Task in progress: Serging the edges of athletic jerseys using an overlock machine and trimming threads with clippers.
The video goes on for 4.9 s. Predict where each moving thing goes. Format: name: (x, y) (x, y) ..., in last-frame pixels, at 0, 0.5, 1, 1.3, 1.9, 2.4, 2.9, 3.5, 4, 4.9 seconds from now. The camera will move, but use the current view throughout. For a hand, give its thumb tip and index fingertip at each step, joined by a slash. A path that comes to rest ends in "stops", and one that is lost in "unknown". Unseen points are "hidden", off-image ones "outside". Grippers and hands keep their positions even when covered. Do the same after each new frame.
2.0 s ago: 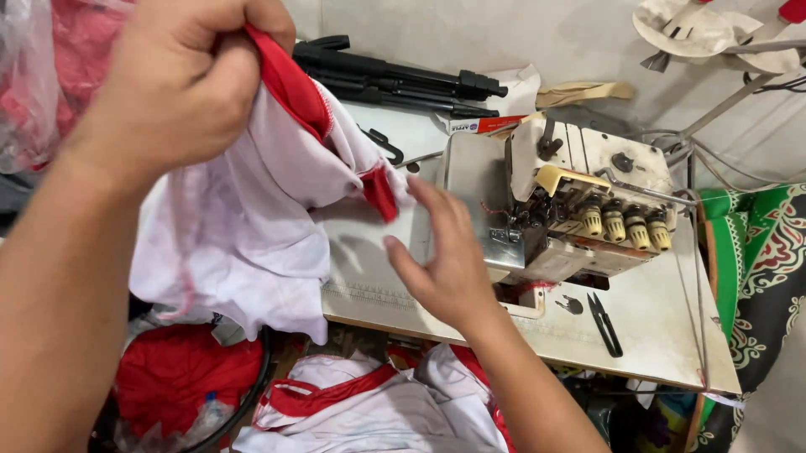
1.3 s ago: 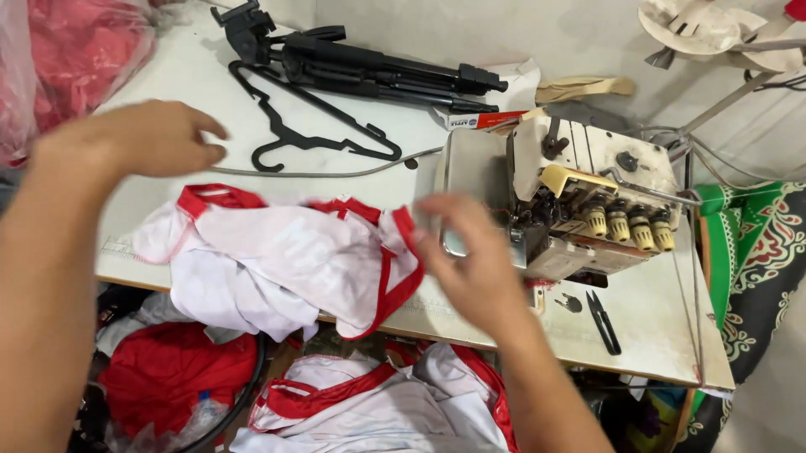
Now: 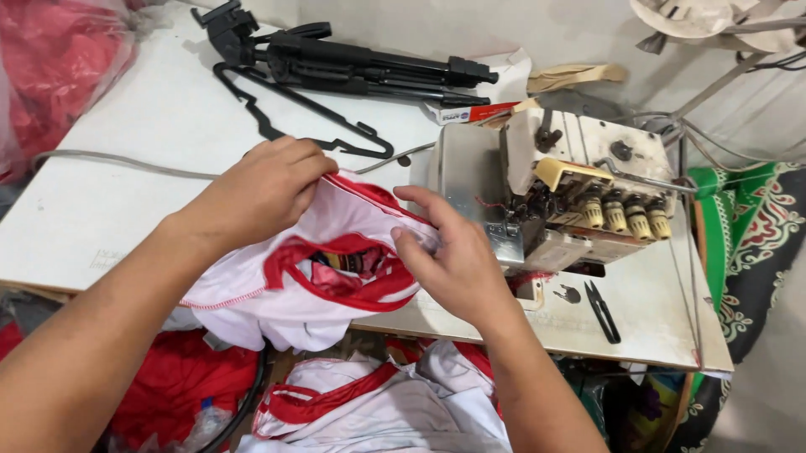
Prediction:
white jersey with red trim: (315, 267) (338, 276) (379, 320) (421, 303) (439, 289) (436, 294) (427, 295) (408, 290) (361, 215) (383, 205)
left hand: (315, 182)/(329, 174) (329, 203)/(334, 211) (440, 219)/(450, 209) (500, 249)/(504, 241) (509, 241)/(512, 235) (510, 232)/(512, 225) (502, 221)/(503, 214) (293, 337)/(310, 301) (444, 254)/(446, 257) (502, 235)/(504, 218)
right hand: (400, 241)/(393, 200) (450, 236)/(442, 234) (458, 332)/(436, 307) (489, 292)/(481, 289) (508, 287)/(503, 258) (509, 296)/(516, 280) (501, 311)/(487, 316) (503, 320)/(485, 314) (503, 329)/(485, 329) (499, 316)/(496, 324)

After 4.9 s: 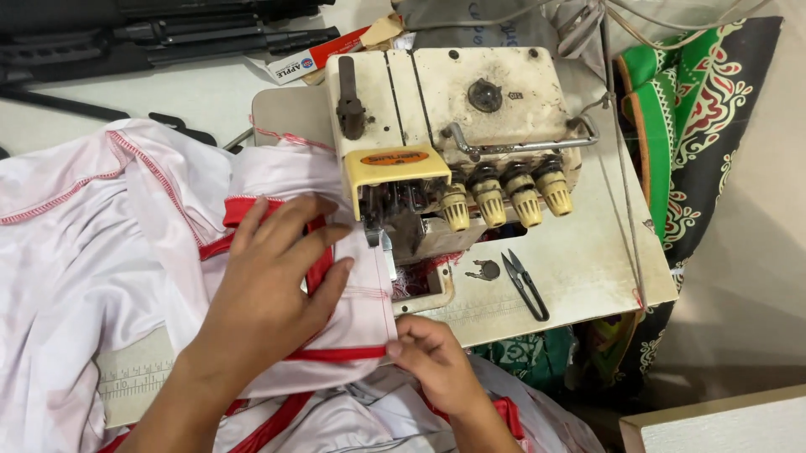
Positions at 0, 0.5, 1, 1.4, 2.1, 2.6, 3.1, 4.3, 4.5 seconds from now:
white jersey with red trim: (176, 258) (181, 254) (188, 262) (188, 261) (171, 249) (190, 261) (189, 298) (184, 271) (163, 279)
left hand: (346, 265)/(346, 238) (346, 273)/(345, 247) (359, 281)/(365, 275) (335, 267)/(357, 248) (307, 212)/(319, 188) (185, 349)/(200, 306) (353, 345)/(375, 288) (349, 249)/(343, 207) (346, 253)/(335, 227)
right hand: (388, 348)/(387, 357) (382, 362)/(407, 372) (385, 375)/(405, 377) (379, 373)/(368, 364) (381, 334)/(379, 346) (376, 339)/(374, 350) (387, 363)/(398, 377) (388, 349)/(398, 359) (385, 338)/(374, 342)

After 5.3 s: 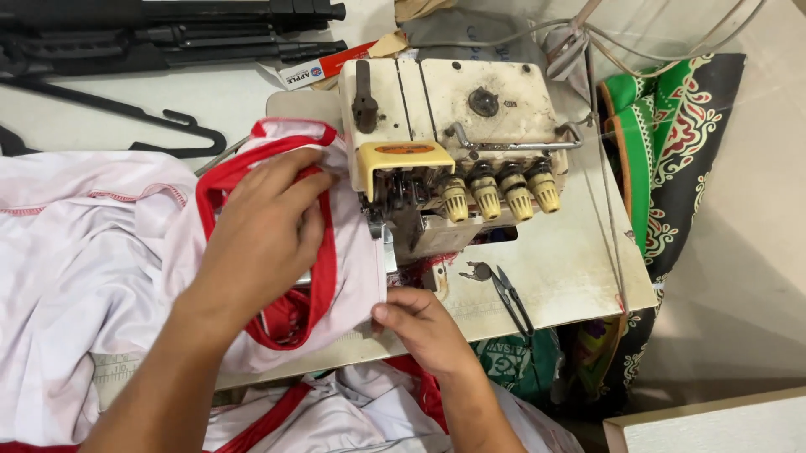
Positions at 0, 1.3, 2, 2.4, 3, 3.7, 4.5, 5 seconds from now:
white jersey with red trim: (170, 258) (185, 262) (171, 271) (165, 272) (57, 309) (53, 313) outside hidden
black thread clippers: (510, 302) (510, 302) (510, 302) (510, 302) (514, 300) (369, 256) (507, 296) (507, 296)
left hand: (310, 209)/(329, 185) (328, 252)/(330, 210) (370, 318)/(382, 286) (361, 262)/(365, 241) (288, 246)/(288, 184) (306, 288)/(270, 244) (91, 381)/(118, 369) unknown
right hand: (374, 313)/(365, 317) (381, 300)/(377, 297) (386, 289)/(379, 299) (389, 265)/(397, 298) (519, 312)/(511, 305) (369, 290)/(361, 260) outside/(280, 418) outside/(269, 439)

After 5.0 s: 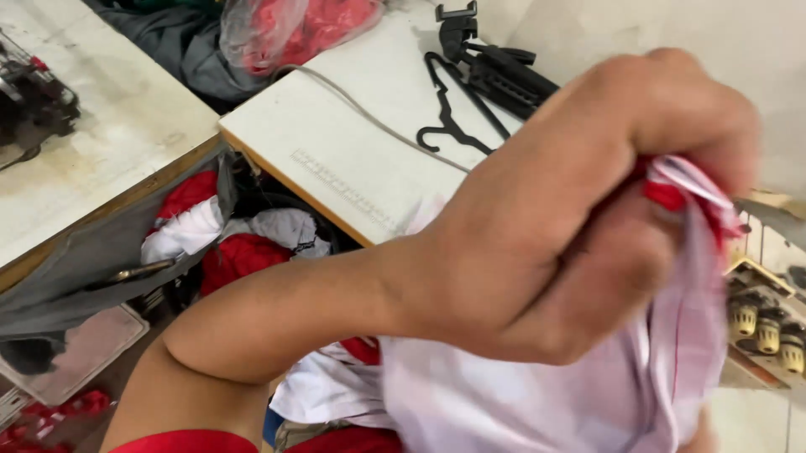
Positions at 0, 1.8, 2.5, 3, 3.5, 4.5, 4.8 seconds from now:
white jersey with red trim: (567, 377) (438, 250) (540, 240) (564, 236) (545, 238) (558, 266) (554, 259)
right hand: (570, 391)/(572, 346) (510, 425)/(480, 421) (592, 353)/(596, 349) (623, 338)/(637, 312) (590, 365)/(588, 379) (597, 353)/(581, 349) (595, 351)/(578, 344)

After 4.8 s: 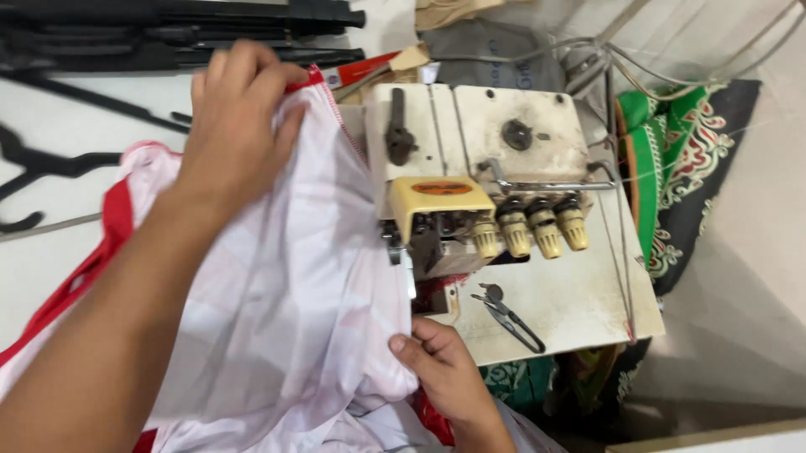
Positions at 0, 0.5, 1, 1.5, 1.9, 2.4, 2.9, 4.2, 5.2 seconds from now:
white jersey with red trim: (271, 283) (205, 314) (216, 267) (214, 244) (225, 255) (201, 245) (87, 249) (167, 239) (72, 288)
black thread clippers: (513, 323) (513, 323) (513, 323) (513, 323) (513, 323) (513, 323) (483, 302) (427, 333) (429, 331)
left hand: (302, 112)/(300, 95) (72, 237)/(101, 260) (382, 289)/(379, 254) (359, 183)/(357, 146) (391, 319)/(394, 300) (378, 237)/(374, 193) (309, 153)/(302, 127) (9, 312)/outside (263, 427)/(256, 375)
right hand: (394, 341)/(379, 337) (391, 367)/(374, 356) (395, 361)/(382, 362) (395, 324)/(388, 329) (399, 370)/(389, 372) (398, 297)/(390, 326) (477, 317)/(479, 300) (396, 359)/(398, 326) unknown

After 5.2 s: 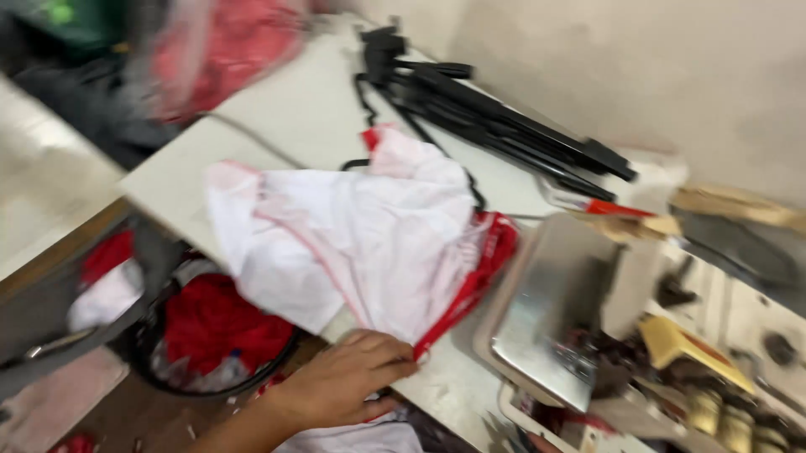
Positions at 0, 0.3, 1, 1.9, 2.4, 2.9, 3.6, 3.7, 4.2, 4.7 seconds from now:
white jersey with red trim: (365, 239) (347, 254) (326, 245) (320, 241) (327, 241) (338, 235) (336, 246) (330, 237) (318, 238) (319, 238)
black thread clippers: (529, 445) (523, 447) (413, 387) (376, 369) (429, 381) (444, 368) (427, 336) (408, 304) (424, 298) (391, 294)
left hand: (400, 409)/(418, 368) (371, 398)/(375, 387) (366, 363)/(376, 355) (361, 349)/(370, 350) (350, 337)/(353, 324) (373, 301)/(378, 309) (360, 308)/(361, 302) (332, 311)/(332, 290) (276, 263)/(280, 280) (322, 228)/(322, 228)

